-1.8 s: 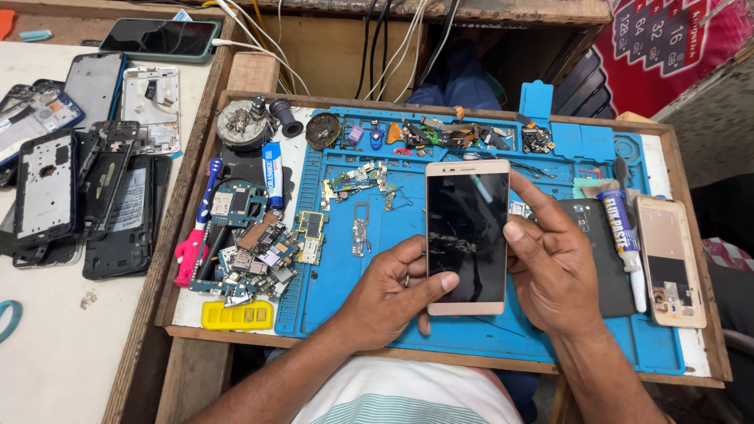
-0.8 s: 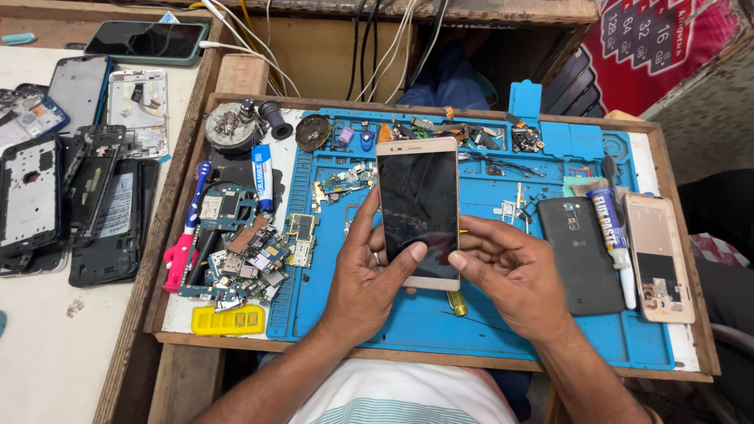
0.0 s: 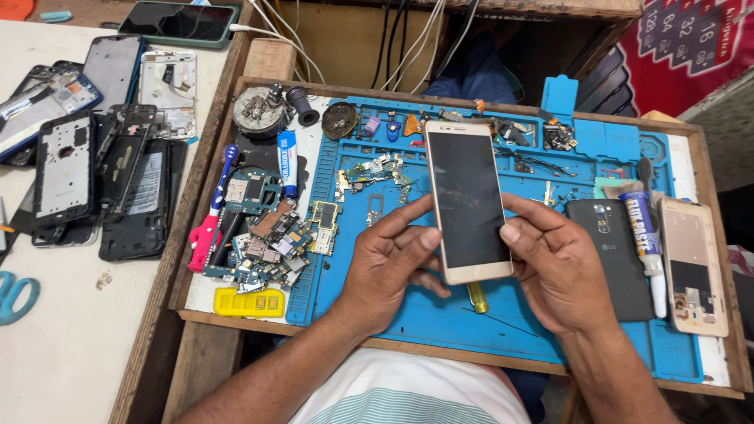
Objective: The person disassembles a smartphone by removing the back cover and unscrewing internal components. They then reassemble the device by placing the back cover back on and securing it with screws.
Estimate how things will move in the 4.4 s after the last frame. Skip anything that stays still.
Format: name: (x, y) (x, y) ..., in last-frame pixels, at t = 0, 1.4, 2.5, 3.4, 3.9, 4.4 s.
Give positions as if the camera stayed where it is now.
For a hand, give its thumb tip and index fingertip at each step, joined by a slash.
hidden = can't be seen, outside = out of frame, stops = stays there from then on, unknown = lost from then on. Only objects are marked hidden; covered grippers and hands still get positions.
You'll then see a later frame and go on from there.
rose-gold smartphone: (469, 201) (466, 225) (466, 219) (495, 253) (503, 278) (526, 231)
left hand: (431, 236)/(442, 198) (453, 270)/(460, 219) (457, 278)/(464, 238) (467, 308)/(470, 272) (478, 334)/(477, 275) (455, 252)/(455, 209)
right hand: (511, 230)/(495, 199) (487, 251)/(478, 200) (466, 310)/(476, 200) (464, 296)/(489, 203) (460, 293)/(491, 209) (500, 292)/(474, 215)

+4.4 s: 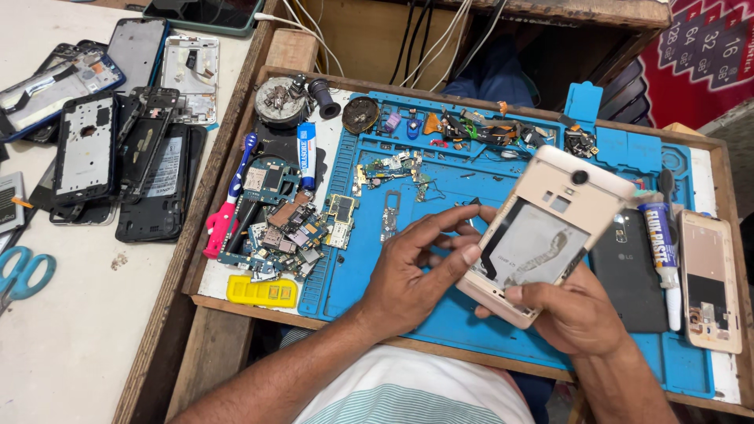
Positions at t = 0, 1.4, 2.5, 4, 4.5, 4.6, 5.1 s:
rose-gold smartphone: (544, 236) (483, 235) (484, 225) (486, 224) (475, 224) stops
left hand: (472, 254)/(473, 210) (472, 256)/(460, 247) (441, 225)/(451, 190) (437, 225)/(451, 190) (431, 218)/(445, 190) (431, 218)/(444, 190) (442, 225)/(446, 192)
right hand: (514, 296)/(490, 217) (477, 288)/(497, 214) (506, 263)/(513, 198) (504, 293)/(509, 205) (515, 300)/(490, 210) (513, 299)/(490, 211) (505, 294)/(488, 211)

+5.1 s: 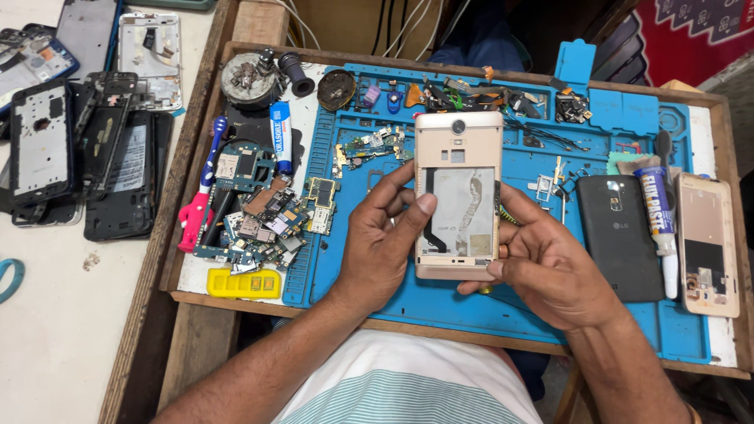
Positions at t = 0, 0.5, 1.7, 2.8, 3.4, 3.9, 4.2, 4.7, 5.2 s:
rose-gold smartphone: (458, 197) (440, 186) (387, 168) (392, 172) (395, 173) (405, 178) stops
translucent yellow screwdriver: (484, 289) (484, 289) (509, 239) (536, 237) (551, 229) (534, 209) (539, 212) (566, 213) (542, 214)
left hand: (424, 199)/(429, 164) (432, 205)/(440, 189) (425, 201)/(407, 170) (420, 195)/(428, 181) stops
right hand: (493, 267)/(474, 182) (504, 242)/(496, 185) (503, 244)/(515, 219) (537, 235)/(589, 218) (544, 232)/(600, 213) (551, 207)/(570, 180) (556, 213)/(575, 188) (577, 213)/(613, 187) (550, 214)/(576, 193)

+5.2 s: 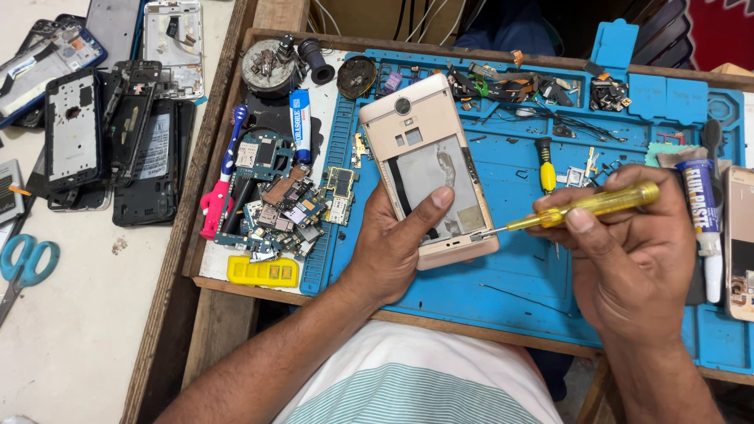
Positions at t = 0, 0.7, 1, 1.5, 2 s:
rose-gold smartphone: (429, 171) (414, 168) (418, 170) (424, 182) (407, 168)
translucent yellow screwdriver: (574, 212) (619, 254) (585, 281) (528, 281) (535, 291)
left hand: (442, 194)/(447, 168) (431, 193)/(433, 171) (437, 201)/(446, 183) (452, 221)/(462, 213) (437, 203)/(450, 194)
right hand: (581, 212)/(611, 190) (593, 259)/(651, 247) (535, 256)/(551, 243) (483, 247)/(496, 238) (491, 250)/(505, 247)

